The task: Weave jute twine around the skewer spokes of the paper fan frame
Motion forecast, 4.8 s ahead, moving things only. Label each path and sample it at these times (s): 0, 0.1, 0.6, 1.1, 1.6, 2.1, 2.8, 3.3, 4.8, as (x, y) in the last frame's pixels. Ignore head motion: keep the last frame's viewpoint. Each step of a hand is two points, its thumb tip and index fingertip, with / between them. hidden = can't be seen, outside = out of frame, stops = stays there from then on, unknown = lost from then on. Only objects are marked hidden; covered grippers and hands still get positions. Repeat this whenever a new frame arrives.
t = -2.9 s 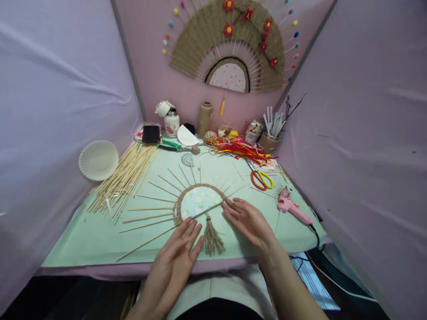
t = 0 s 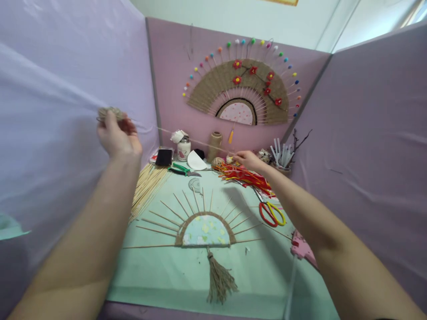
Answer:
small jute twine ball: (111, 116) (107, 116) (199, 164) (212, 165) (201, 151) (207, 168) (205, 159) (211, 176) (232, 157)
left hand: (140, 113)/(143, 118) (138, 114)/(139, 118) (205, 168)/(205, 165) (211, 169)/(204, 144) (202, 153)/(201, 144) (205, 170)/(208, 162) (206, 162)/(207, 153) (210, 172)/(213, 164) (220, 162)/(222, 156)
right hand: (231, 156)/(234, 162) (239, 148)/(241, 154) (216, 130)/(219, 139) (217, 152)/(220, 159) (218, 156)/(216, 155) (209, 155)/(208, 161) (214, 160)/(216, 166) (214, 164)/(219, 169) (237, 159)/(237, 155)

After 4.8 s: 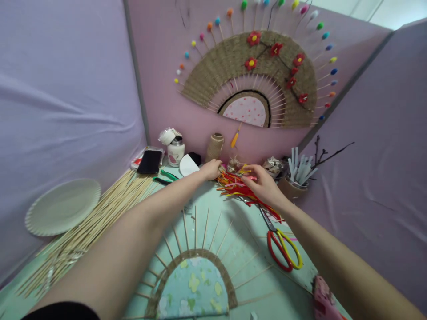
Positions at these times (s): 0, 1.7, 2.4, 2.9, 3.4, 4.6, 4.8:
large jute twine ball: (220, 169) hidden hidden (215, 147) (220, 172) stops
bunch of red and yellow pipe cleaners: (242, 188) (242, 188) (242, 188) (242, 188) (242, 188) (279, 203) (282, 203)
right hand: (243, 175)/(243, 169) (163, 206)/(161, 174) (174, 169)/(179, 159) unknown

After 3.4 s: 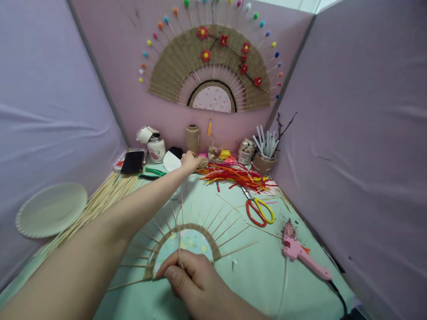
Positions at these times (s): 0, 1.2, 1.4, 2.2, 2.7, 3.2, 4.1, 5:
large jute twine ball: (202, 162) (201, 159) (201, 159) (201, 159) (194, 161) (194, 171) (194, 171) (194, 151)
bunch of red and yellow pipe cleaners: (235, 175) (254, 178) (253, 177) (253, 181) stops
left hand: (203, 157)/(197, 156) (237, 172)/(244, 166) (229, 172)/(238, 163) (196, 184)/(198, 177) (206, 171)/(207, 166) (199, 180)/(202, 176) (203, 216)/(203, 211) (199, 159)/(193, 144)

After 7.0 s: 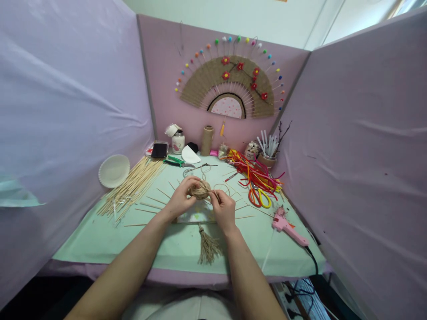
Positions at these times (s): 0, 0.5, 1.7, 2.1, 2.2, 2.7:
large jute twine ball: (199, 189) (187, 182) (170, 173) (165, 170) (166, 170) (190, 220)
left hand: (195, 198)/(201, 189) (184, 189)/(180, 179) (167, 180)/(171, 166) (163, 179)/(168, 164) (164, 179)/(170, 165) (183, 218)/(192, 209)
right hand: (210, 193)/(208, 196) (256, 183)/(253, 193) unknown

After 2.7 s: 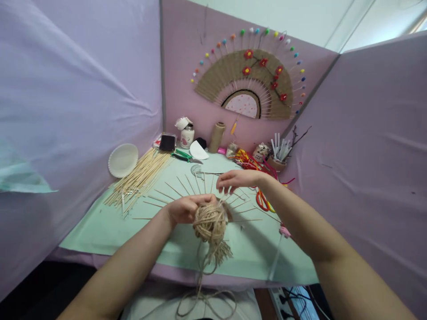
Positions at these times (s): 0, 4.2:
large jute twine ball: (210, 221) (233, 158)
left hand: (199, 217)/(207, 208) (237, 188)/(241, 189)
right hand: (219, 183)/(221, 187) (232, 155)/(233, 157)

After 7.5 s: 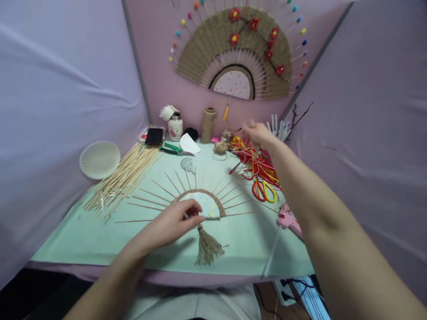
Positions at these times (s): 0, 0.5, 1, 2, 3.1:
paper fan frame with skewer spokes and tassel: (199, 205) (194, 206) (194, 206) (155, 210) (156, 213)
left hand: (205, 216)/(203, 217) (185, 232)/(183, 224) (181, 232)/(177, 223) (163, 212)/(164, 204) (157, 216)/(154, 211)

